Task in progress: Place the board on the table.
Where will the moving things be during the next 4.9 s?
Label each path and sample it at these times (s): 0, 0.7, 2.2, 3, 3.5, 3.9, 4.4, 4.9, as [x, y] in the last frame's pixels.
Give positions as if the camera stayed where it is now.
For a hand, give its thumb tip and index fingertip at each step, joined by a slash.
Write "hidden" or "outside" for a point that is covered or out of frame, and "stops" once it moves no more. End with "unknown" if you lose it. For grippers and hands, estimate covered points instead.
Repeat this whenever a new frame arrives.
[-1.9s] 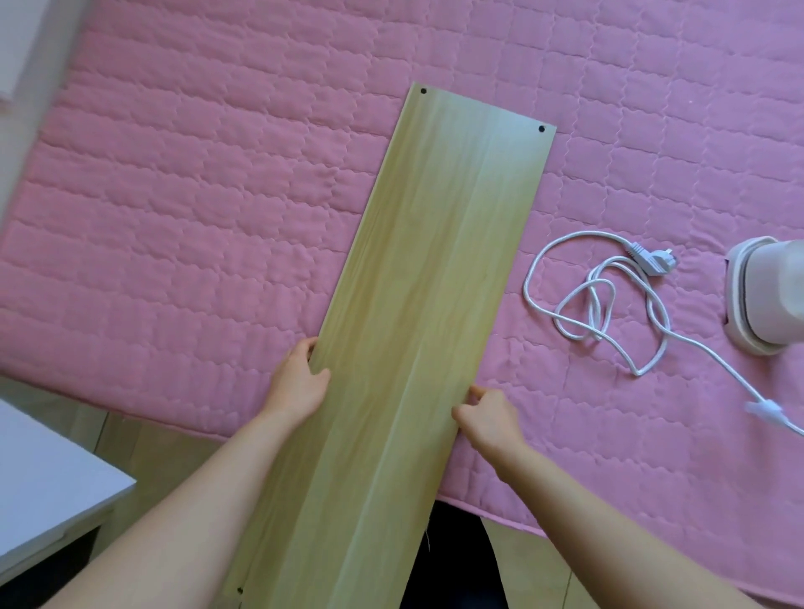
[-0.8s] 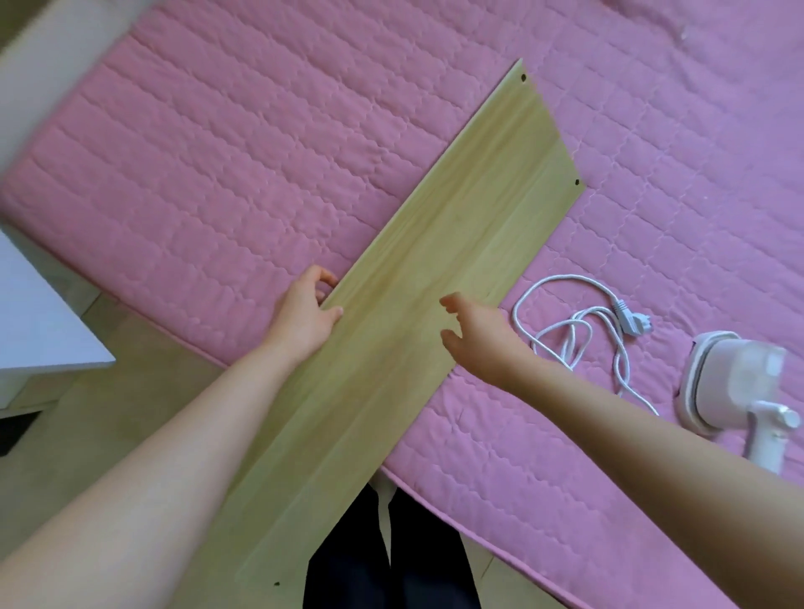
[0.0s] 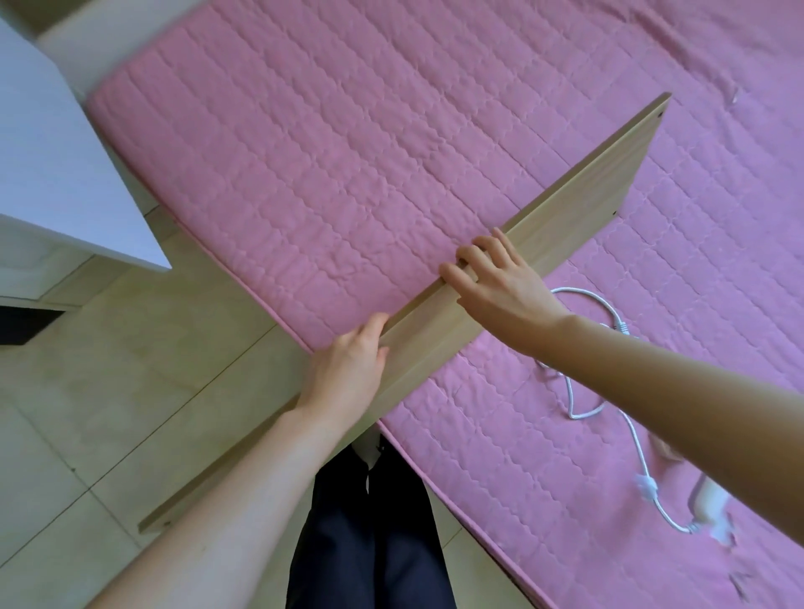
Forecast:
long wooden board: [427, 329] [397, 346] outside hidden hidden hidden hidden hidden
left hand: [387, 342]/[390, 313] [327, 391]/[341, 369] unknown
right hand: [481, 279]/[459, 266] [503, 309]/[448, 313] outside unknown

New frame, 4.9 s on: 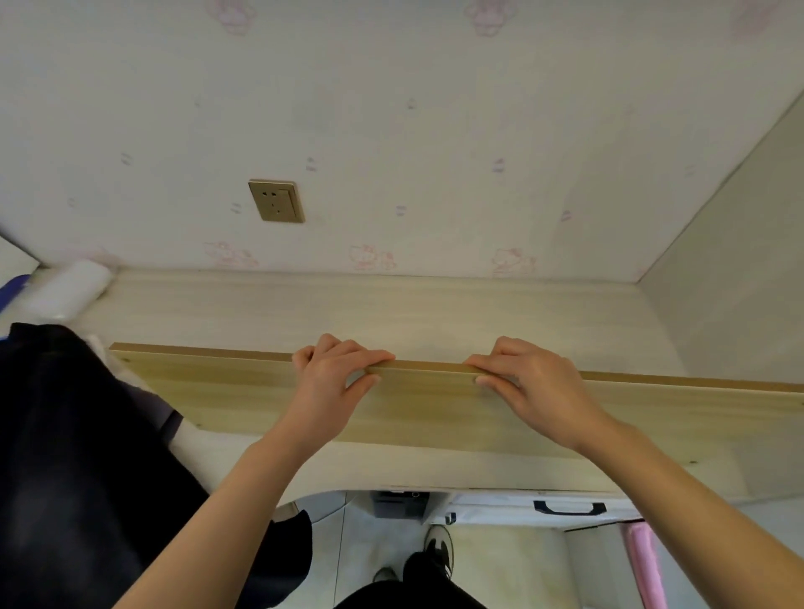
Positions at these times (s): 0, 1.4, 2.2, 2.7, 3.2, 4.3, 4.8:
long wooden board: [433, 408] [445, 365] [429, 377] [417, 380] [411, 377] [397, 373] [397, 376]
left hand: [376, 373]/[391, 354] [372, 367]/[363, 323] [374, 373]/[360, 342] [366, 370]/[355, 339] [360, 367]/[349, 337] [336, 370]/[324, 351] [333, 374]/[321, 350]
right hand: [478, 374]/[461, 362] [463, 313]/[454, 308] [437, 343]/[440, 312] [427, 347]/[431, 318] [429, 332]/[427, 317] [441, 382]/[450, 363] [439, 385]/[448, 367]

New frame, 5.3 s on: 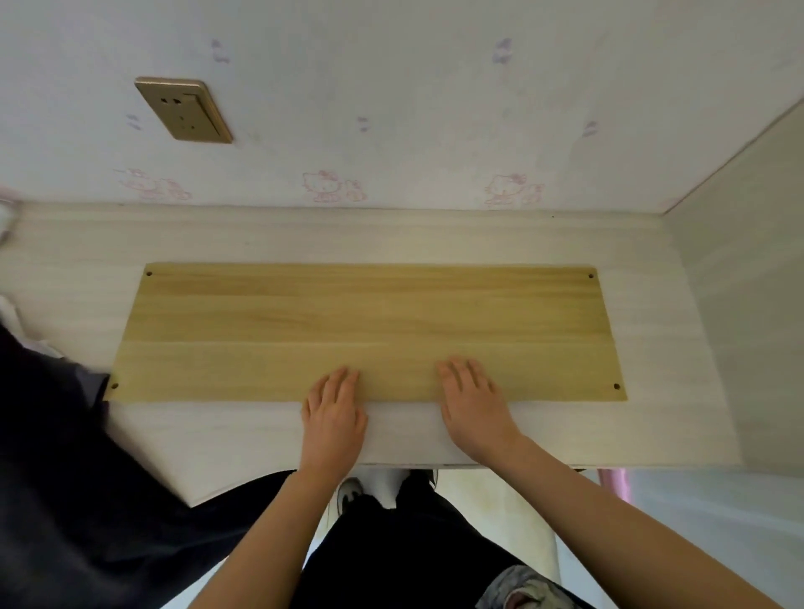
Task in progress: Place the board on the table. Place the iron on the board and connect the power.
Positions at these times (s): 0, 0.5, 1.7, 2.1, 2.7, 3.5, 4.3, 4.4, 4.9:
left hand: [355, 410]/[354, 375] [360, 479]/[373, 450] outside outside outside outside outside outside outside
right hand: [447, 400]/[446, 360] [431, 492]/[438, 452] outside outside outside outside outside outside outside

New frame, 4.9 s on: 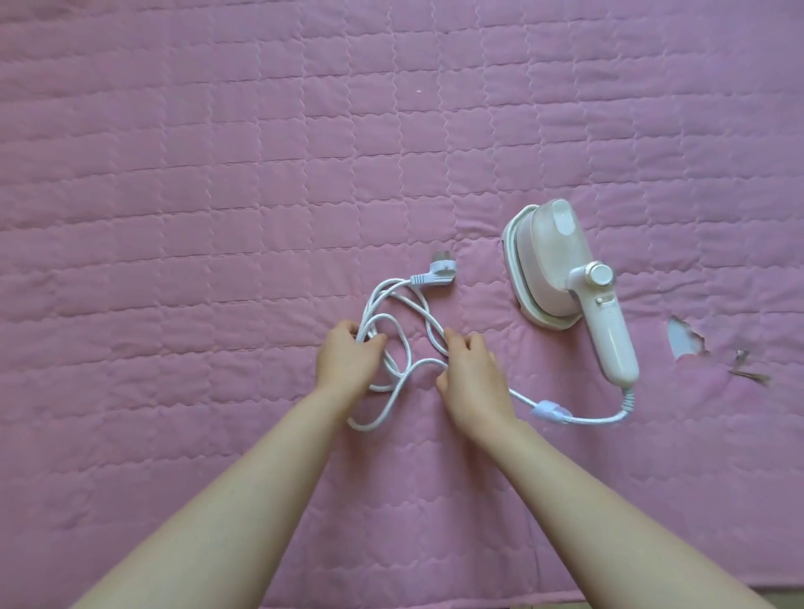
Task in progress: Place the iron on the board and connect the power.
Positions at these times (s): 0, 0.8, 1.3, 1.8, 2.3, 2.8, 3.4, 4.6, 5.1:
small white iron: [574, 270] [574, 270] [574, 270] [569, 269] [566, 266] [586, 270] [708, 262] hidden hidden
white iron resting base: [521, 276] [521, 276] [521, 276] [521, 276] [519, 276] [527, 268] [551, 297] hidden hidden
white power cord with plug: [396, 337] [429, 346] [439, 331] [489, 318] [500, 304] [506, 314] [501, 384] hidden hidden
left hand: [381, 338]/[373, 338] [446, 348]/[441, 342] [464, 316]/[450, 321] [507, 303]/[502, 305] [524, 282]/[505, 295] [523, 296]/[522, 297] [531, 359]/[510, 354] unknown
right hand: [450, 373]/[448, 333] [480, 407]/[456, 351] [590, 340]/[578, 309] [593, 324]/[613, 319] [577, 307]/[612, 316] [611, 311]/[635, 327] outside unknown

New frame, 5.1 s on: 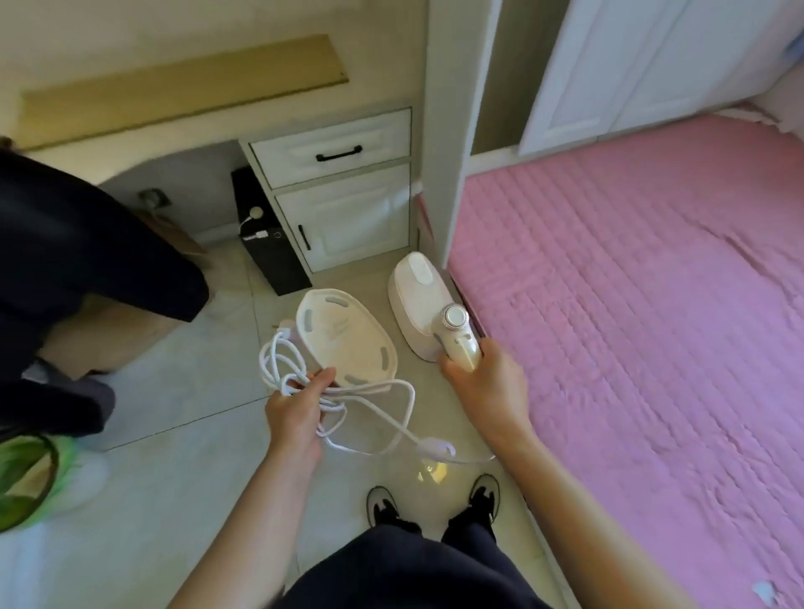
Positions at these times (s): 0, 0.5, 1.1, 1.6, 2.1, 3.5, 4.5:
small white iron: [433, 311] [257, 240] [231, 55] outside outside outside outside
white iron resting base: [345, 339] [213, 296] [207, 134] [150, 69] [101, 9] outside outside
white power cord with plug: [317, 389] [210, 358] [207, 209] [158, 150] [116, 90] [223, 65] [158, 53]
left hand: [336, 369]/[324, 376] [229, 337]/[218, 344] [219, 192]/[212, 202] [171, 137]/[163, 143] [131, 79]/[129, 83] [235, 65]/[226, 63] [164, 44]/[165, 56]
right hand: [444, 352]/[466, 367] [314, 295]/[340, 303] [285, 143]/[306, 148] [231, 89]/[249, 96] [183, 44]/[203, 51] [257, 20]/[272, 28] [234, 45]/[248, 54]

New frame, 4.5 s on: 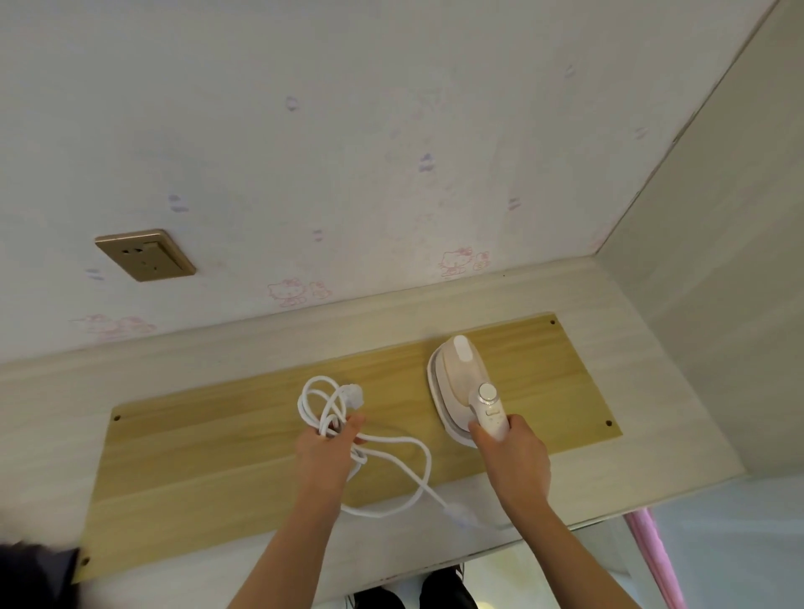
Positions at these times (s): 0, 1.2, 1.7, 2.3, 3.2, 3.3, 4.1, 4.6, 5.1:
small white iron: [470, 387] [378, 412] stops
white power cord with plug: [349, 433] [334, 434] [317, 432] [276, 424] [292, 419] [288, 414] [313, 420] [295, 434] [272, 494]
left hand: [359, 415]/[358, 435] [339, 408]/[346, 417] [301, 416]/[299, 410] [164, 383]/[180, 391] [200, 381]/[211, 399] [202, 392]/[215, 410] [233, 328]/[286, 339] [221, 320]/[237, 317] [230, 431]/[239, 433]
right hand: [475, 421]/[494, 433] [441, 386]/[467, 367] [381, 436]/[387, 453] [388, 435]/[407, 447] [357, 349]/[346, 341] [346, 345]/[338, 337] [271, 355]/[256, 388] [298, 413]/[283, 429] [271, 303]/[256, 318]

